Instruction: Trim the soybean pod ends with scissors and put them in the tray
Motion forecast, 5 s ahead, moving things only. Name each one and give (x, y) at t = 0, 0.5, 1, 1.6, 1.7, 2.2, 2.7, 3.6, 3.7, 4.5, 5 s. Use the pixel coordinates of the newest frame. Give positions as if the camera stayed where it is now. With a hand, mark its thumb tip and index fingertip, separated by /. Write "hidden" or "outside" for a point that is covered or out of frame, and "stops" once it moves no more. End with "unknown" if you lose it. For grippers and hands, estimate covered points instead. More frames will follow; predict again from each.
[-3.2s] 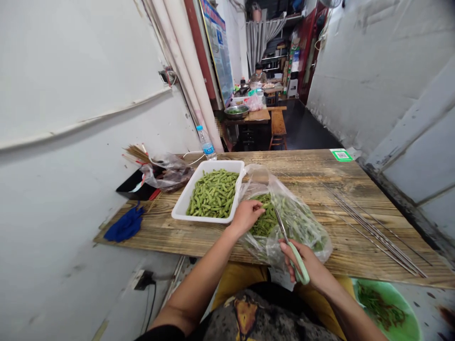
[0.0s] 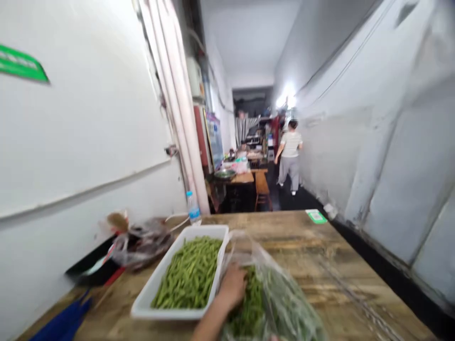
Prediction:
scissors with pale green handles: hidden hidden (306, 309) (303, 303) (303, 303) (304, 302) (307, 315) (314, 323) (315, 325) (314, 331) (314, 337)
clear plastic bag of soybean pods: (269, 298) (269, 298) (274, 277) (271, 292) (271, 291) (268, 285) (266, 285) (270, 291) (271, 293) (270, 290) (270, 287)

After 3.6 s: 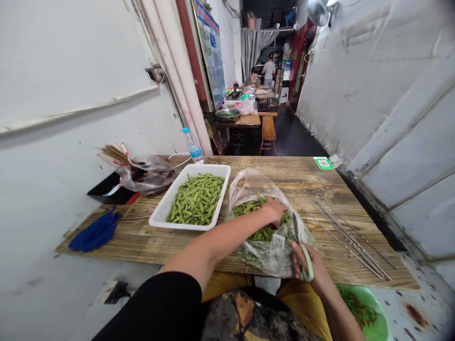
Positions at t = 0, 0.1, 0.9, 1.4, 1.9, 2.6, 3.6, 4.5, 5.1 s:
scissors with pale green handles: (301, 247) (301, 248) (300, 252) (300, 256) (300, 258) (278, 249) (281, 250) stops
left hand: (281, 230)/(284, 213) (279, 220)/(282, 211) (260, 242)/(267, 225) (270, 211)/(275, 214) (274, 213)/(275, 215) (267, 223)/(267, 225) (269, 220)/(265, 221) (263, 219)/(262, 218) (267, 220)/(262, 220)
right hand: (291, 245)/(293, 251) (291, 243)/(294, 250) (290, 250)/(289, 248) (289, 255)/(287, 249) (288, 256)/(286, 251) (269, 252)/(269, 247) (271, 247)/(276, 262) (275, 253)/(272, 249) (273, 250)/(271, 252)

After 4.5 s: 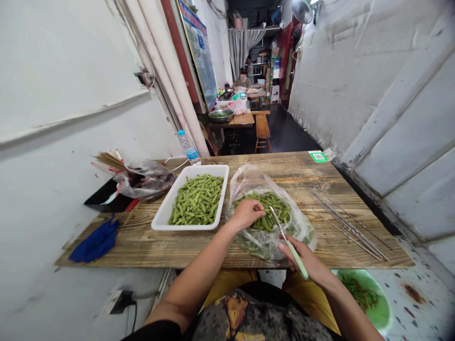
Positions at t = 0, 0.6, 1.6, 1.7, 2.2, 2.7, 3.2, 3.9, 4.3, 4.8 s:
small bunch of green soybean pods: hidden hidden hidden hidden (259, 205) (264, 212) (261, 210) (264, 217) (263, 220) hidden
left hand: (265, 214)/(264, 212) (269, 213)/(264, 214) (245, 191)/(248, 191) (253, 198)/(255, 198) (262, 207)/(263, 206) (268, 213)/(269, 215) (268, 207)/(264, 210) (268, 219)/(267, 222) (269, 221)/(268, 227) (221, 190)/(219, 182)

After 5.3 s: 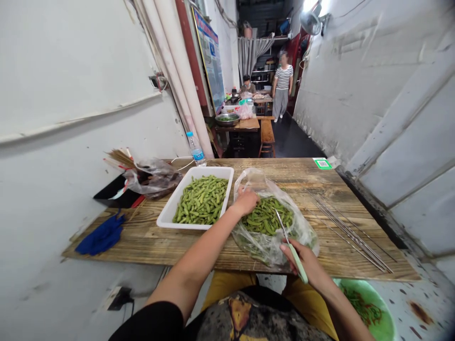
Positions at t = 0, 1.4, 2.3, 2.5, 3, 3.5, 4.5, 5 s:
left hand: (255, 203)/(258, 206) (271, 219)/(267, 227) (268, 207)/(268, 206) (269, 207)/(268, 207) (266, 216)/(266, 217) (271, 219)/(268, 220) (274, 213)/(275, 216) (272, 218)/(273, 226)
right hand: (281, 246)/(279, 244) (276, 246)/(275, 236) (283, 248)/(280, 242) (285, 247)/(283, 241) (280, 243)/(276, 238) (278, 243)/(280, 249) (280, 239)/(280, 241) (278, 244)/(274, 239)

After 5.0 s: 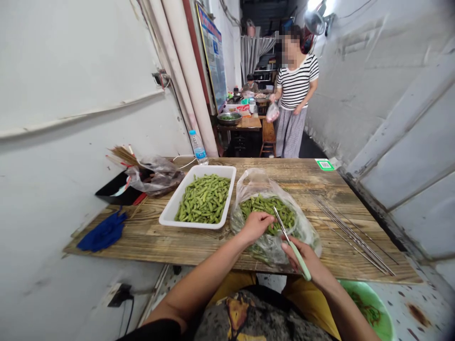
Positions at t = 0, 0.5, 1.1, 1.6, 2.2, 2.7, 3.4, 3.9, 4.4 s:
small bunch of green soybean pods: (271, 219) (273, 222) (210, 184) hidden hidden hidden hidden hidden hidden
green soybean pod: hidden hidden hidden hidden hidden hidden hidden (266, 199) (270, 213)
left hand: (275, 217)/(276, 225) (276, 221)/(274, 232) (216, 183)/(218, 182) unknown
right hand: (281, 244)/(277, 239) (281, 249)/(278, 240) (286, 247)/(284, 242) (286, 247)/(284, 243) (284, 244)/(281, 241) (279, 244)/(277, 245) (287, 243)/(284, 240) (288, 244)/(284, 245) (284, 241)/(281, 243)

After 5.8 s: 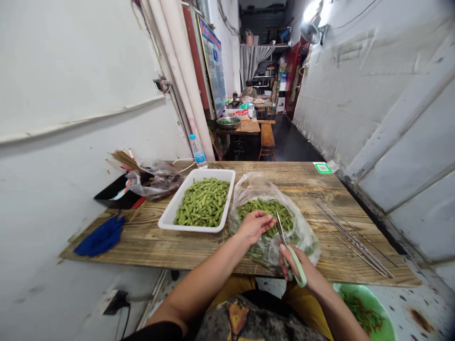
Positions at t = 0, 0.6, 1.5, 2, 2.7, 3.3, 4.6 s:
scissors with pale green handles: (287, 248) (293, 248) hidden hidden (280, 221) (276, 222) (291, 212)
clear plastic bag of soybean pods: (272, 224) (272, 224) (272, 224) (272, 224) (272, 224) (272, 224) (274, 233)
left hand: (273, 216)/(266, 215) (226, 192)/(226, 186) unknown

